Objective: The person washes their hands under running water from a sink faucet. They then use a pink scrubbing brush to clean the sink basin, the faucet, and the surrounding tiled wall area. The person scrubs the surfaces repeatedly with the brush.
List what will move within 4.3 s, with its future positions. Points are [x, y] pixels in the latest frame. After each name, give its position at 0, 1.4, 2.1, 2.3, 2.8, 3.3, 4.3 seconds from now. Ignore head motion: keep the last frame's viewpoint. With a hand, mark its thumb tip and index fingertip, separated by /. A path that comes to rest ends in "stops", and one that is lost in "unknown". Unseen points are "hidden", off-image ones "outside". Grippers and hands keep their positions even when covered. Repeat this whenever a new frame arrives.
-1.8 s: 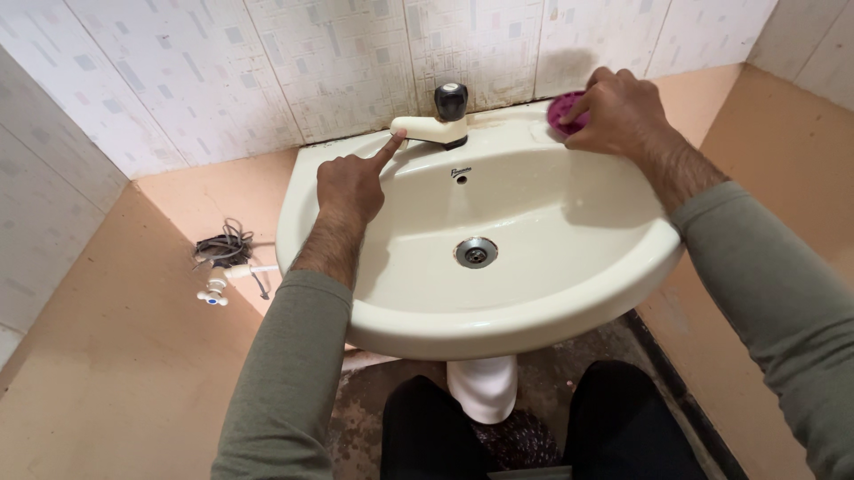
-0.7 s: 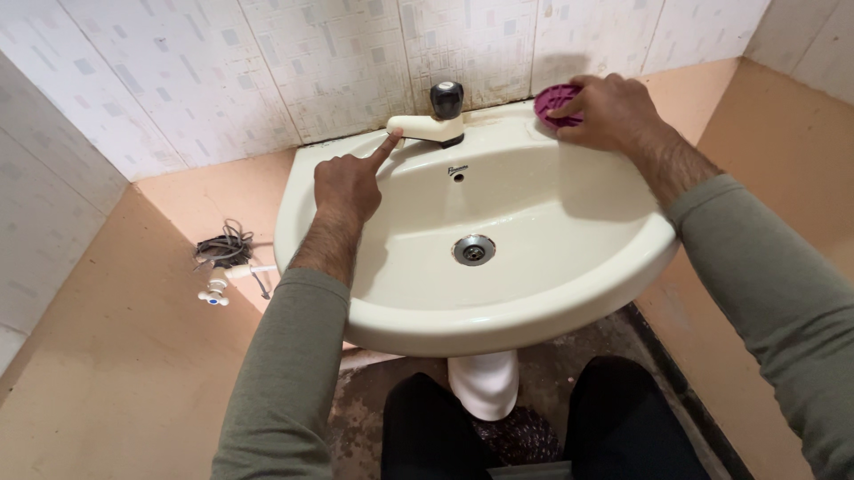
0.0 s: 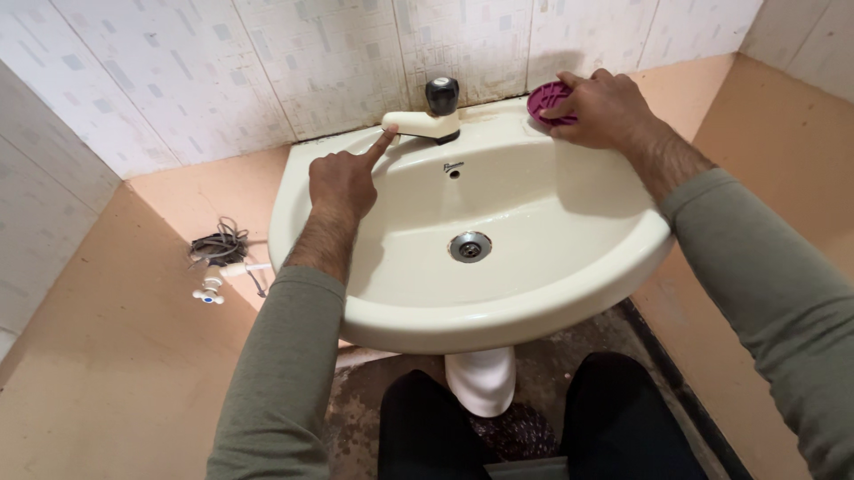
pink scrubbing brush: [554, 103] [542, 112] [536, 115] [529, 117] [527, 114] [494, 112] [519, 108]
left hand: [357, 175]/[392, 125] [355, 177]/[390, 128] [382, 170]/[389, 127] [385, 172]/[391, 127] [389, 177]/[388, 126] [384, 162]/[392, 130] [354, 169]/[391, 129]
right hand: [547, 134]/[551, 115] [547, 146]/[544, 107] [537, 152]/[534, 113] [535, 149]/[532, 111] [520, 140]/[522, 112] [486, 138]/[495, 121] [510, 139]/[513, 111]

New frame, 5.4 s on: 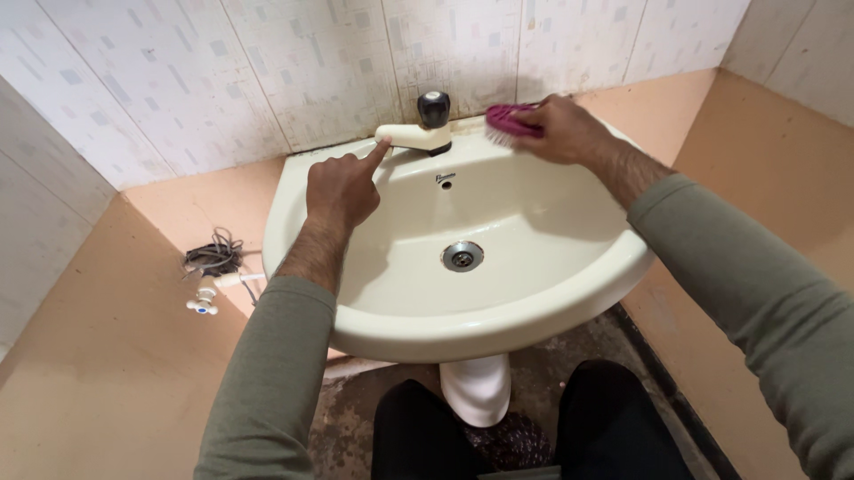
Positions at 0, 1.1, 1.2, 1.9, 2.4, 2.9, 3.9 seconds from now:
pink scrubbing brush: [515, 123] [498, 137] [507, 126] [538, 114] [570, 92] [560, 100] [586, 92]
left hand: [361, 180]/[388, 138] [377, 182]/[384, 128] [378, 183]/[383, 129] [374, 180]/[384, 127] [374, 180]/[383, 128] [377, 180]/[375, 134] [386, 183]/[375, 142]
right hand: [508, 151]/[511, 123] [507, 154]/[501, 131] [510, 146]/[509, 128] [520, 137]/[527, 112] [546, 121]/[557, 102] [537, 124]/[547, 109] [566, 111]/[577, 98]

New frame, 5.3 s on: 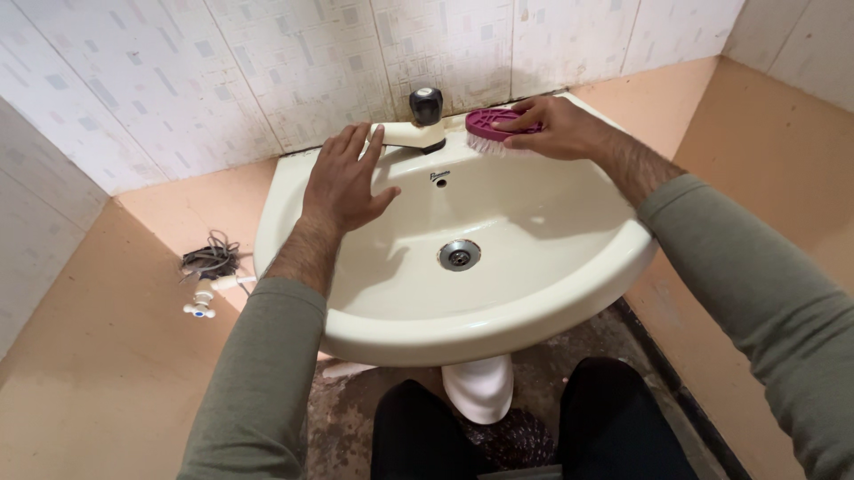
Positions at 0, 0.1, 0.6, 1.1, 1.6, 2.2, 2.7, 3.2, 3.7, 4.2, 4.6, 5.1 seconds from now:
pink scrubbing brush: [502, 128] [513, 117] [495, 125] [489, 111] [486, 124] [476, 135] [495, 114] [478, 135] [500, 115] [479, 128] [484, 131] [492, 120]
right hand: [510, 142]/[502, 125] [515, 137]/[508, 120] [500, 140]/[492, 129] [486, 134]/[478, 125] [482, 141]/[476, 127] [486, 151]/[476, 131] [494, 139]/[486, 121] [489, 151]/[479, 132] [499, 139]/[495, 121] [489, 149]/[483, 131] [493, 141]/[490, 127] [495, 132]/[496, 124]

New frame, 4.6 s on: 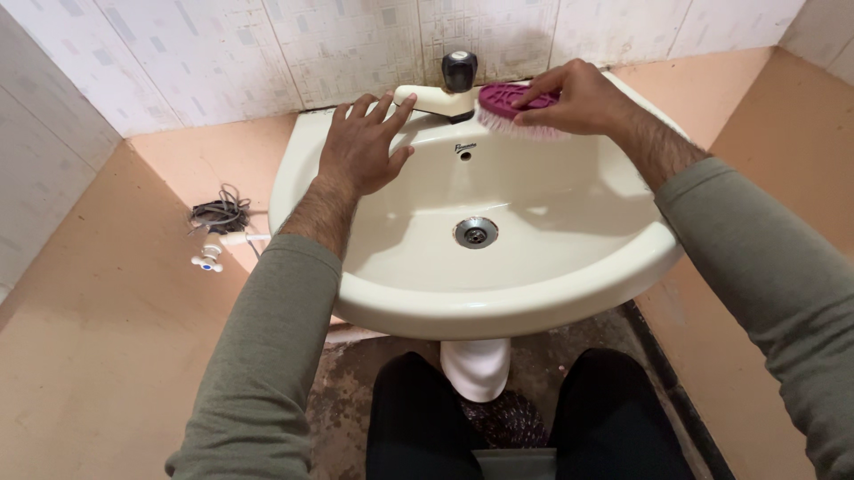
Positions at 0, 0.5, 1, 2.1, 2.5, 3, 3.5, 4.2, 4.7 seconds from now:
pink scrubbing brush: [516, 105] [525, 95] [525, 96] [513, 110] [512, 106] [537, 90] [514, 107] [495, 98] [440, 121]
left hand: [409, 150]/[410, 95] [407, 144]/[410, 98] [404, 140]/[410, 94] [412, 152]/[413, 90] [421, 159]/[390, 81] [424, 170]/[388, 90] [422, 169]/[396, 87] [387, 156]/[381, 90] [394, 158]/[374, 94]
right hand: [525, 118]/[523, 102] [528, 108]/[529, 100] [530, 111]/[535, 98] [522, 119]/[519, 103] [521, 115]/[519, 92] [533, 108]/[536, 92] [518, 127]/[518, 101] [513, 129]/[489, 97] [472, 136]/[429, 105]

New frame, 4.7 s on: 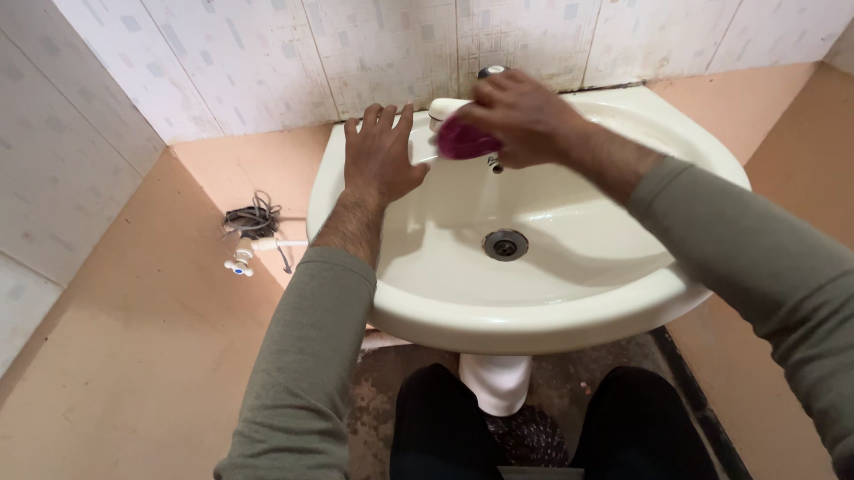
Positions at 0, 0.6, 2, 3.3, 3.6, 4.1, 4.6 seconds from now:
pink scrubbing brush: [470, 135] [499, 133] [518, 127] [540, 118] [544, 114] [528, 130] [529, 125]
left hand: [422, 169]/[406, 106] [419, 168]/[414, 118] [414, 170]/[430, 104] stops
right hand: [500, 151]/[460, 119] [521, 154]/[494, 117] [525, 153]/[524, 117] [536, 139]/[542, 109] [540, 135]/[546, 107] [526, 144]/[524, 113] [532, 143]/[535, 114]

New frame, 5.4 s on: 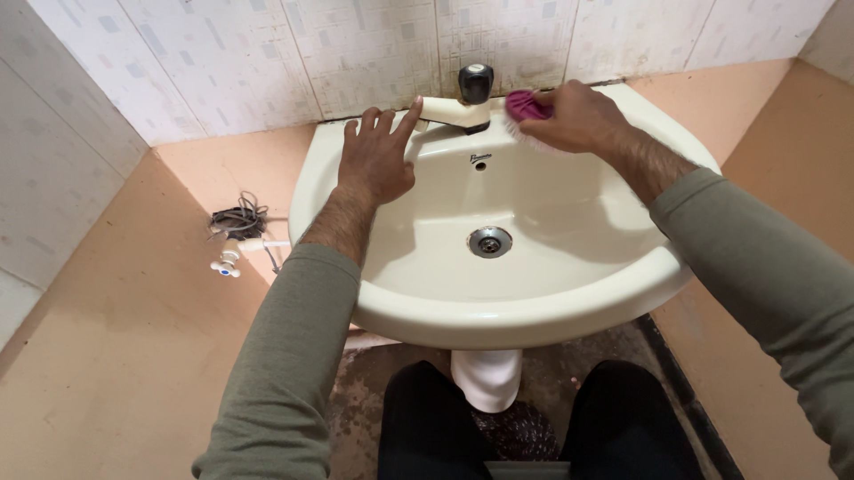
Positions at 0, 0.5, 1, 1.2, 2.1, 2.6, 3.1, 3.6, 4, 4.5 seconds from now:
pink scrubbing brush: [528, 111] [517, 123] [524, 111] [518, 123] [547, 93] [525, 91] [527, 44] [524, 79] [527, 55] [533, 44]
left hand: [403, 167]/[417, 99] [402, 167]/[416, 99] [421, 164]/[418, 99] [421, 158]/[412, 94] [446, 151]/[411, 99] [453, 151]/[421, 100] [449, 158]/[424, 94] [440, 161]/[425, 92] [439, 162]/[425, 89] [432, 156]/[424, 90]
right hand: [523, 130]/[533, 105] [514, 140]/[515, 112] [527, 127]/[533, 112] [524, 129]/[523, 106] [532, 115]/[552, 95] [521, 121]/[518, 87] [534, 83]/[512, 61] [532, 86]/[526, 74] [543, 85]/[517, 51] [548, 71]/[522, 42]

